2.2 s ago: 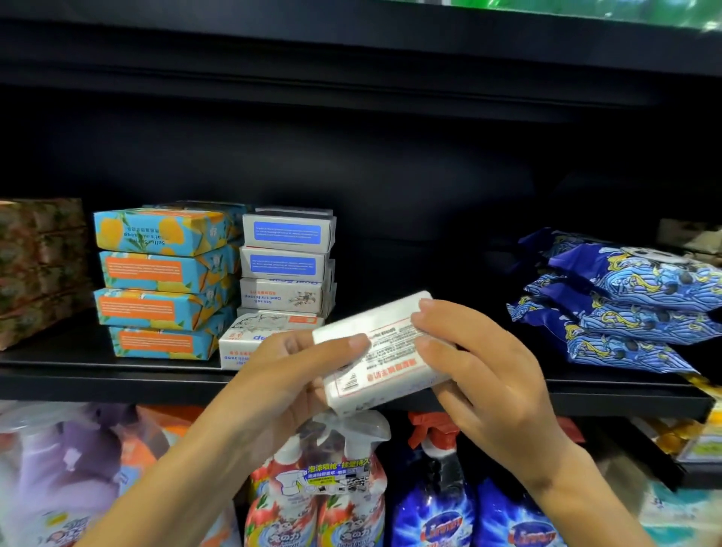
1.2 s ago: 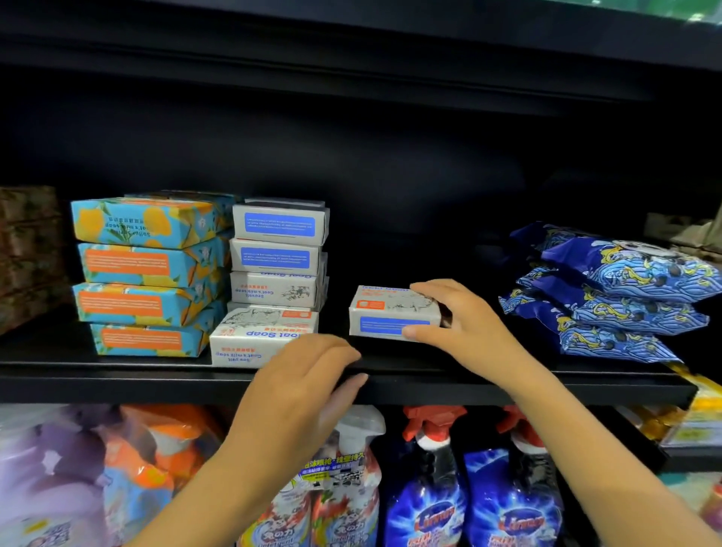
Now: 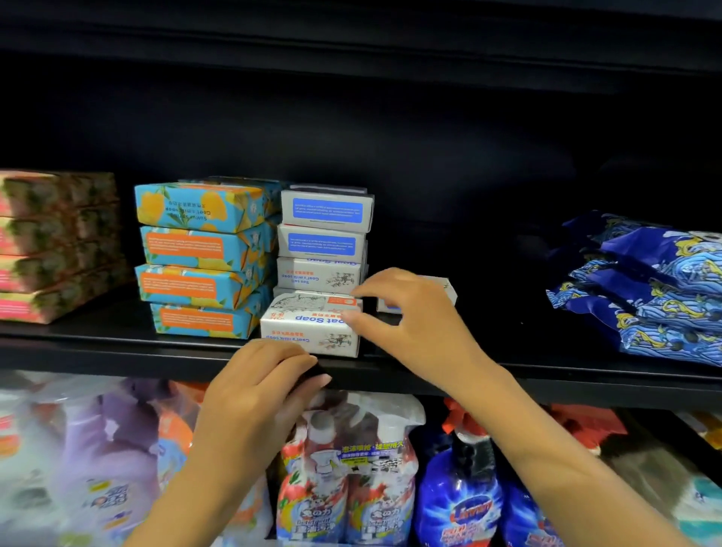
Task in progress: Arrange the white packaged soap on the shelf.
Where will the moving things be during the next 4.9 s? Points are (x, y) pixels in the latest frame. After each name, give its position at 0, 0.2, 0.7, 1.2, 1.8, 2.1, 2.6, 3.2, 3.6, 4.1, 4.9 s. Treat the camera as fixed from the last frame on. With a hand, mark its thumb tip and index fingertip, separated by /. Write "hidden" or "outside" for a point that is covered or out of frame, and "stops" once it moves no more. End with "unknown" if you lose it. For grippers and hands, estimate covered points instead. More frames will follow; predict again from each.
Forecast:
white soap box: (311, 323) (306, 322) (378, 318) (485, 301) (430, 266) (420, 270) (430, 277) stops
white soap box: (326, 210) (326, 210) (326, 210) (340, 211) (352, 205) (341, 217) (414, 231) (438, 248) (434, 244) stops
left hand: (322, 368)/(305, 360) (304, 370)/(287, 359) (326, 303)/(305, 280) (358, 239)/(345, 181) (353, 227)/(339, 177) (341, 244)/(325, 193) (413, 246)/(398, 207) (463, 266)/(448, 217) (451, 246)/(446, 214) (425, 283)/(414, 270) (316, 329)/(307, 349)
right hand: (340, 311)/(345, 291) (304, 336)/(325, 300) (365, 344)/(383, 289) (473, 339)/(485, 281) (425, 284)/(434, 260) (417, 280)/(424, 267) (454, 309)/(457, 280) (469, 369)/(457, 325) (471, 370)/(457, 327) (476, 374)/(457, 334) (297, 252)/(326, 221)

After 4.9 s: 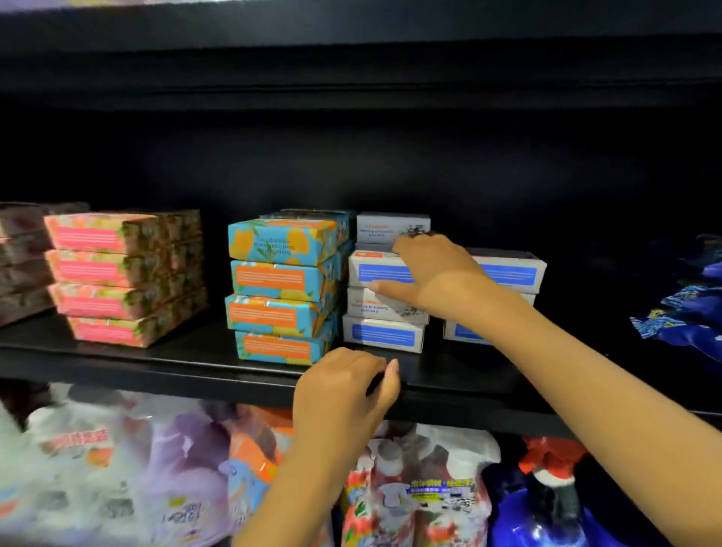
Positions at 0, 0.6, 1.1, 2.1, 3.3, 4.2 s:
white soap box: (381, 270) (391, 249) (609, 326) (498, 239) (488, 234) (488, 234)
white soap box: (384, 307) (384, 307) (405, 296) (432, 349) (498, 351) (480, 332)
left hand: (391, 359)/(380, 378) (396, 372)/(383, 379) (429, 283)/(425, 268) (479, 379)/(424, 320) (523, 372)/(508, 332) (488, 338)/(489, 314)
right hand: (367, 281)/(391, 249) (373, 266)/(400, 235) (575, 361)/(598, 303) (485, 251)/(497, 206) (566, 411)/(557, 373) (563, 414)/(558, 379)

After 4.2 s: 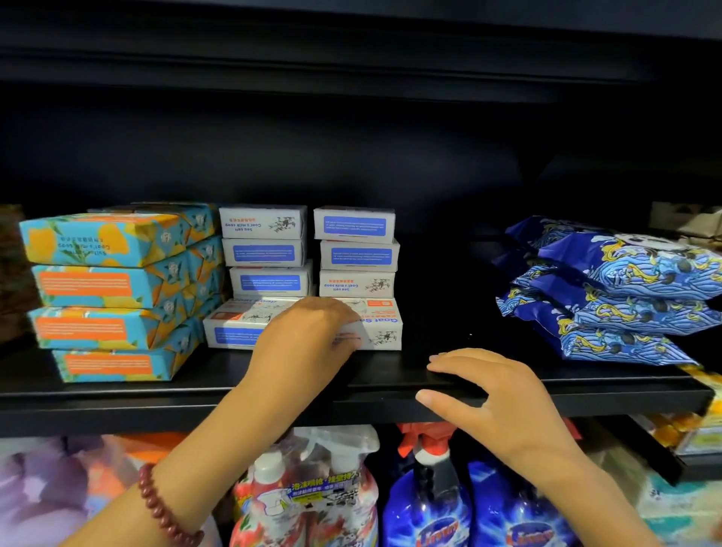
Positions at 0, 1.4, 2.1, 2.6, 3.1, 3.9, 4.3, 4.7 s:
white soap box: (240, 325) (341, 298) (445, 316) (357, 296) (355, 297) (370, 306) stops
white soap box: (263, 222) (263, 222) (272, 227) (259, 232) (265, 258) (370, 270) (370, 266) (354, 270)
left hand: (356, 330)/(360, 305) (258, 330)/(251, 307) (272, 245)/(265, 206) (273, 249)/(242, 219) (275, 284)/(248, 245) (382, 295)/(378, 257) (390, 275)/(386, 239) (299, 324)/(291, 296)
right hand: (414, 398)/(418, 363) (319, 322)/(357, 273) (420, 349)/(442, 289) (345, 316)/(348, 272) (347, 306)/(353, 267) (387, 407)/(387, 360) (388, 407)/(387, 363) (377, 363)/(385, 337)

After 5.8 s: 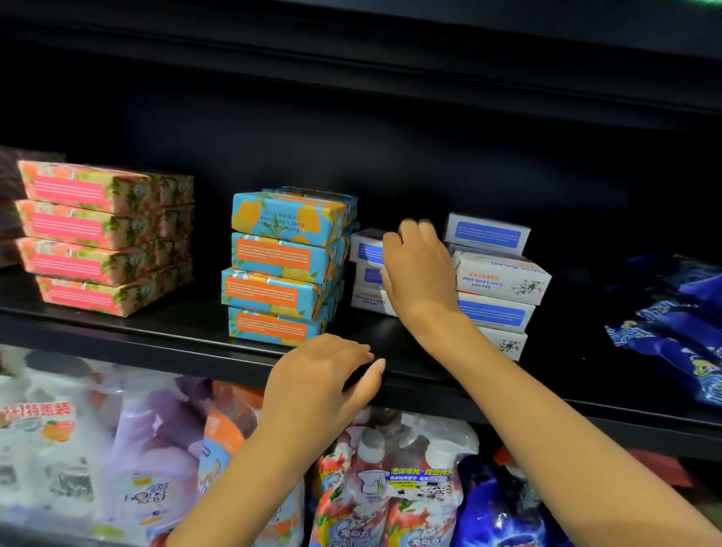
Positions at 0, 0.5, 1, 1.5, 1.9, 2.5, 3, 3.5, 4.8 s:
white soap box: (378, 248) (457, 227) (610, 284) (612, 268) (499, 249) (502, 243) stops
white soap box: (369, 275) (369, 275) (409, 273) (410, 286) (430, 313) (521, 355) (538, 366) (535, 358) (574, 372)
white soap box: (371, 300) (371, 300) (371, 300) (371, 300) (371, 300) (371, 300) (371, 300) (371, 300) (391, 314)
left hand: (382, 363)/(371, 367) (385, 367)/(375, 358) (406, 295)/(391, 258) (371, 313)/(377, 285) (399, 346)/(388, 313) (491, 370)/(457, 336) (487, 389)/(495, 353) (503, 358)/(504, 324) (423, 337)/(398, 284)
right hand: (388, 266)/(390, 238) (448, 242)/(465, 214) (601, 302)/(612, 271) (608, 288)/(625, 253) (499, 270)/(512, 230) (520, 256)/(530, 223) (545, 426)/(539, 369) (543, 423)/(542, 370) (536, 428)/(540, 376)

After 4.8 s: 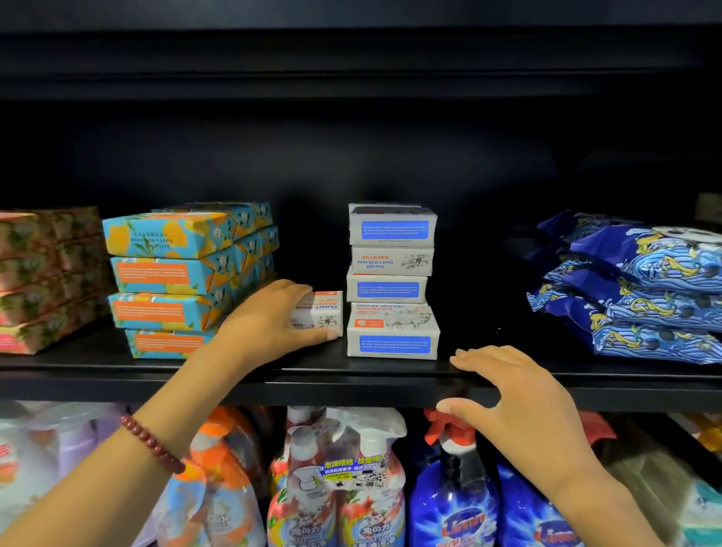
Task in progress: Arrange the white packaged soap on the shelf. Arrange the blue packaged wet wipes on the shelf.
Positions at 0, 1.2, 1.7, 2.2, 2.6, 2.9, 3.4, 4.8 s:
white soap box: (310, 312) (401, 304) (416, 308) (393, 303) stops
blue wet wipes pack: (657, 256) (657, 256) (657, 256) (649, 257) (648, 260) (628, 294) (617, 296) (584, 316)
left hand: (336, 330)/(315, 282) (421, 318)/(404, 289) (439, 316)/(426, 292) (566, 363)/(528, 373) (590, 332)/(564, 335) (688, 286)/(627, 307) (624, 331)/(608, 271) (633, 344)/(568, 256)
right hand: (434, 404)/(441, 353) (433, 401)/(440, 350) (503, 354)/(509, 309) (656, 299)/(679, 225) (684, 299)/(700, 238) (710, 281)/(669, 259) (655, 334)/(651, 245) (605, 323)/(599, 294)

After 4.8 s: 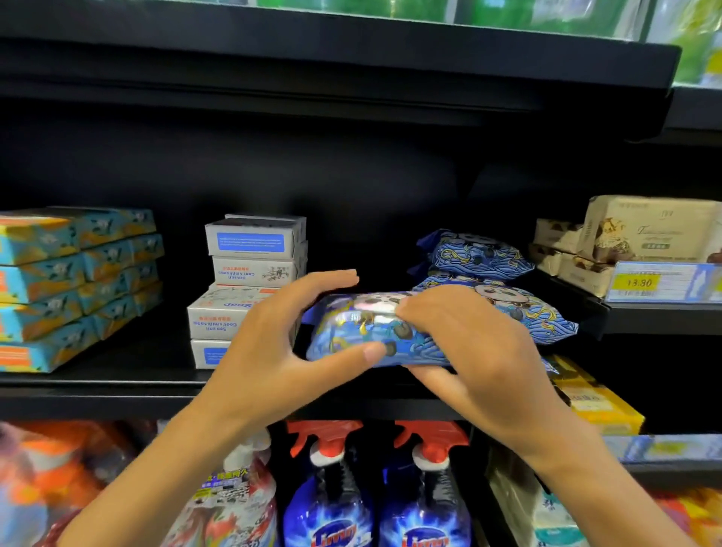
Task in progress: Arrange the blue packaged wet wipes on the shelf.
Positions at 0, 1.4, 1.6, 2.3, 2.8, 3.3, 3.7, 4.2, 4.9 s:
blue wet wipes pack: (378, 329) (384, 320) (387, 319) (351, 302) stops
blue wet wipes pack: (519, 311) (519, 311) (519, 311) (519, 311) (482, 317) (425, 311) (426, 327) (418, 316) (426, 300)
left hand: (385, 356)/(365, 272) (366, 338)/(373, 296) (371, 325)/(376, 301) (372, 349)/(375, 332) (380, 364)/(374, 367) (414, 308)/(419, 321) (405, 355)/(403, 305) (407, 319)/(410, 317) (429, 365)/(395, 251)
right hand: (407, 336)/(403, 309) (395, 437)/(400, 391) (395, 434)/(400, 392) (460, 349)/(465, 318) (488, 346)/(491, 299) (440, 304)/(429, 288) (431, 352)/(430, 290) (453, 303)/(443, 298) (465, 293)/(452, 281)

